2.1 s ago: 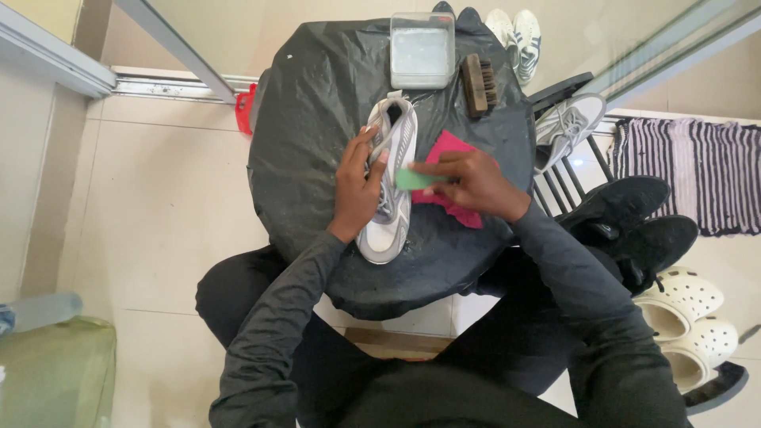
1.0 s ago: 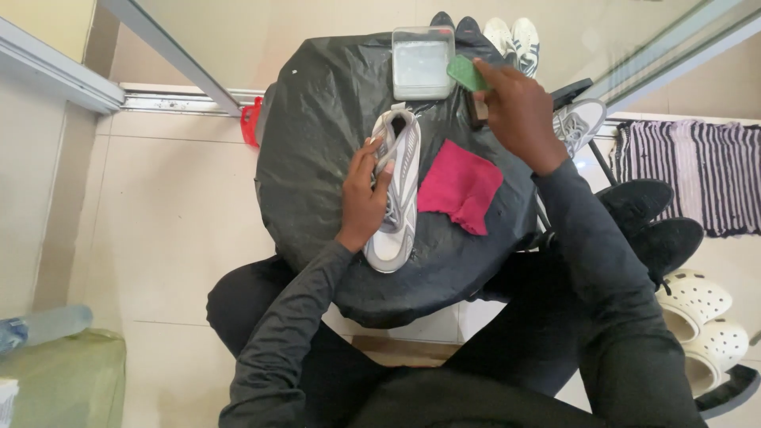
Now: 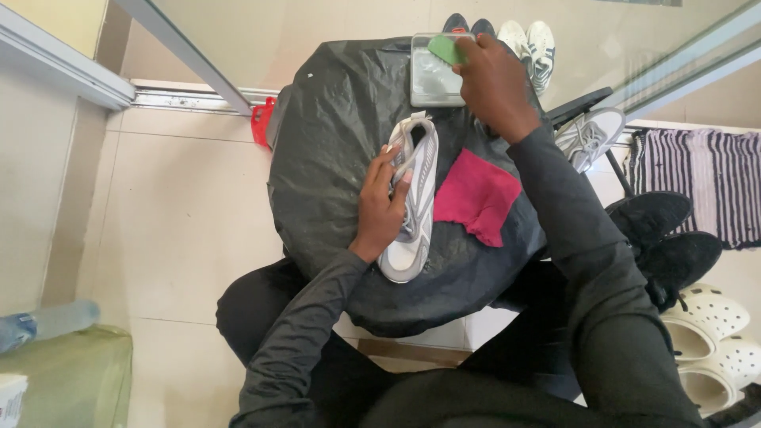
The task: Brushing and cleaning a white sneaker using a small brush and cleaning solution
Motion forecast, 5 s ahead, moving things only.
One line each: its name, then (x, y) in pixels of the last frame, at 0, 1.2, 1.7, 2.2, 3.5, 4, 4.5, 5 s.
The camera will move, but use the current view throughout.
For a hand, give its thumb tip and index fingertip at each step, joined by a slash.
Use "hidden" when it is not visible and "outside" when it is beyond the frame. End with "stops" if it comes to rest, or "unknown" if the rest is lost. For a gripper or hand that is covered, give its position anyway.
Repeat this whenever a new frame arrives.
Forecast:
small green brush: (447, 50) (440, 221) (443, 205) (448, 175) (449, 169) (441, 200) (455, 163) (444, 205)
left hand: (406, 174)/(405, 169) (411, 175)/(406, 179) (407, 172)/(405, 169) (405, 171)/(405, 158) (408, 172)/(405, 175) (408, 173)/(405, 176) (405, 173)/(402, 178) (394, 176)/(396, 189)
right hand: (462, 65)/(460, 51) (450, 226)/(435, 208) (458, 207)/(443, 196) (465, 180)/(449, 164) (461, 182)/(450, 161) (453, 209)/(439, 190) (464, 179)/(457, 152) (456, 215)/(443, 197)

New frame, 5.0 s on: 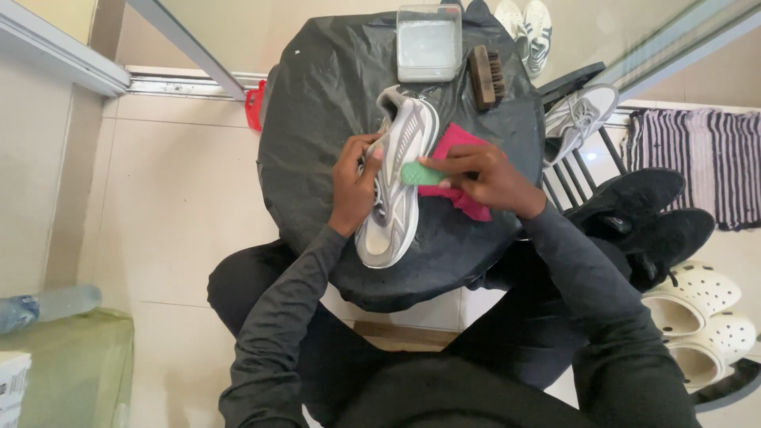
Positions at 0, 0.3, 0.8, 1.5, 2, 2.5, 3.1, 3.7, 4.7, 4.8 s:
white and grey sneaker: (395, 178) (392, 177) (389, 175) (390, 177) (383, 174) stops
small green brush: (426, 175) (422, 177) (423, 161) (417, 181) (413, 177) (413, 199) (421, 172) (424, 160) (412, 179) (414, 170)
left hand: (375, 146)/(378, 160) (367, 143)/(370, 159) (361, 142)/(369, 151) (365, 143)/(371, 152) (355, 141)/(361, 150) stops
right hand: (438, 185)/(425, 166) (437, 186)/(422, 167) (435, 174)/(424, 152) (431, 191)/(418, 171) (427, 187)/(414, 166) (427, 207)/(412, 188) (434, 181)/(421, 158) (437, 172)/(428, 148) (424, 190)/(412, 169) (426, 183)/(414, 160)

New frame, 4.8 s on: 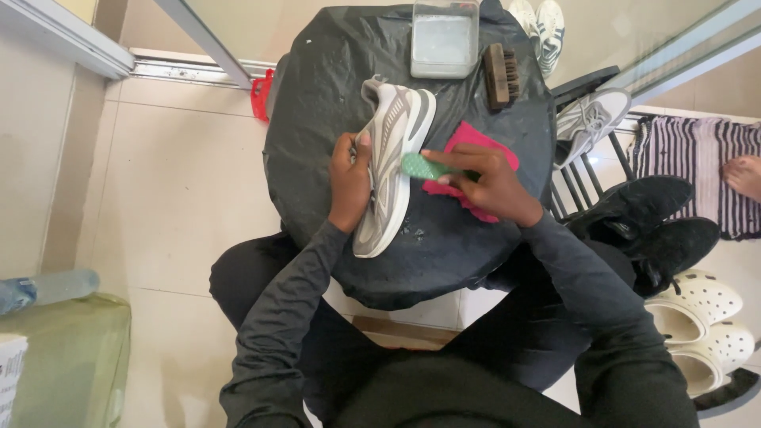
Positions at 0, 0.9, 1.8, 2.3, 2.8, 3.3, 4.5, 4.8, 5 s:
white and grey sneaker: (389, 169) (388, 168) (387, 169) (387, 168) (388, 170) (388, 168) (397, 173) (417, 176) (420, 181)
small green brush: (426, 168) (430, 159) (427, 164) (424, 183) (431, 159) (431, 145) (442, 143) (467, 140) (467, 144)
left hand: (362, 136)/(369, 145) (361, 134)/(369, 144) (361, 134)/(369, 145) (361, 132)/(369, 143) (364, 135)/(370, 145) (361, 134)/(369, 145) (361, 136)/(369, 144) (381, 143)/(389, 148) (388, 146)/(395, 150)
right hand: (437, 181)/(427, 158) (443, 174)/(432, 151) (440, 177)/(430, 155) (435, 192)/(423, 172) (443, 173)/(434, 151) (442, 161)/(435, 138) (451, 155)/(442, 131) (476, 155)/(467, 129) (477, 159)/(470, 134)

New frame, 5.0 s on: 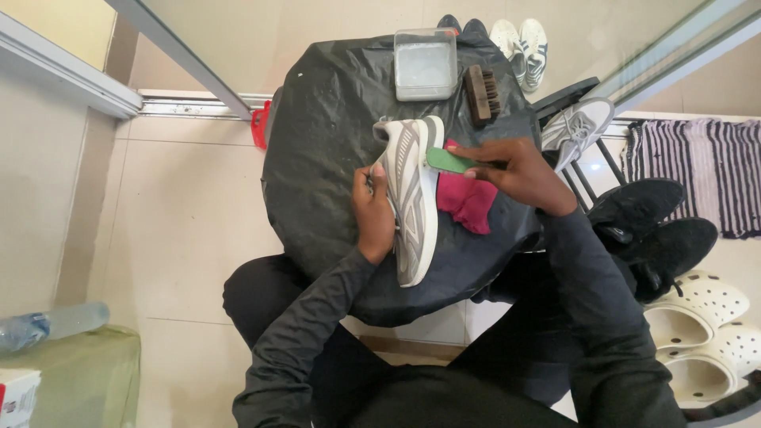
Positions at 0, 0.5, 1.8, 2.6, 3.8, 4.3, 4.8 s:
right hand: (460, 175)/(451, 152) (455, 180)/(451, 166) (455, 171)/(451, 154) (450, 184)/(449, 173) (451, 189)/(451, 178) (458, 175)/(452, 156) (455, 165)/(453, 150)

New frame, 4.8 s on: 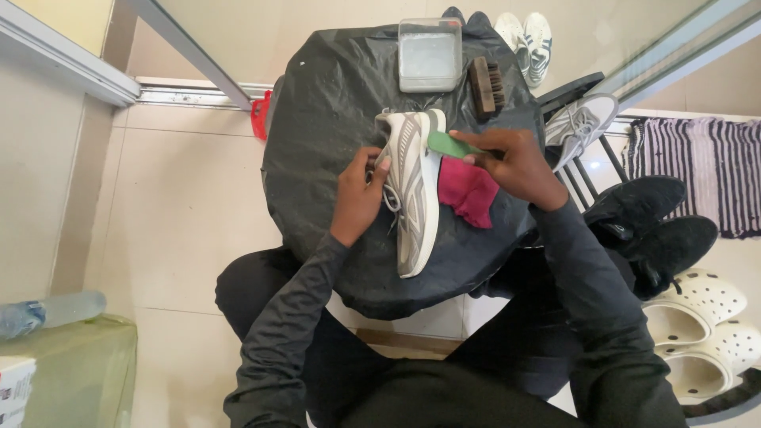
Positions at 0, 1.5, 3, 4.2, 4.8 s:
small green brush: (451, 146) (451, 148) (453, 139) (448, 156) (446, 164)
left hand: (386, 158)/(385, 156) (387, 160)/(384, 155) (411, 174)/(391, 139) (405, 173)/(387, 139) (403, 173)/(387, 140)
right hand: (458, 158)/(457, 143) (460, 160)/(455, 143) (459, 154)/(457, 133) (455, 168)/(454, 151) (453, 178)/(450, 160)

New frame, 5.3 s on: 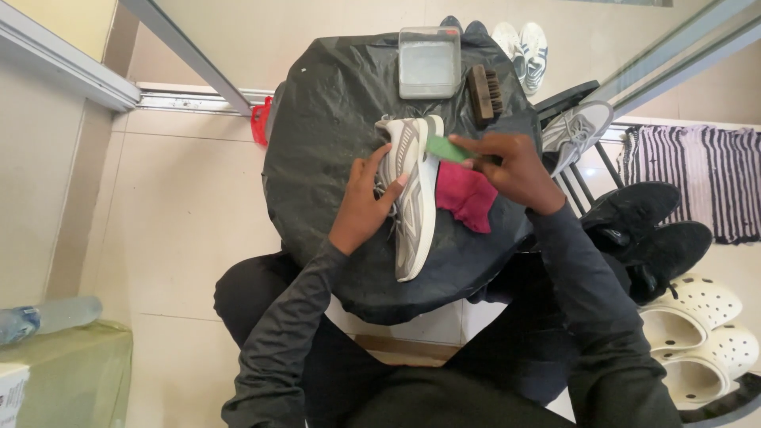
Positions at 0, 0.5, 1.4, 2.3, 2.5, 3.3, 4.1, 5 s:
small green brush: (449, 150) (446, 170) (444, 180) (447, 165) (452, 144) (441, 176) (450, 147) (450, 145)
right hand: (460, 167)/(453, 143) (454, 182)/(446, 161) (455, 192)/(443, 171) (458, 178)/(453, 163) (465, 156)/(458, 135) (452, 186)/(439, 164) (462, 160)/(454, 136) (464, 161)/(456, 137)

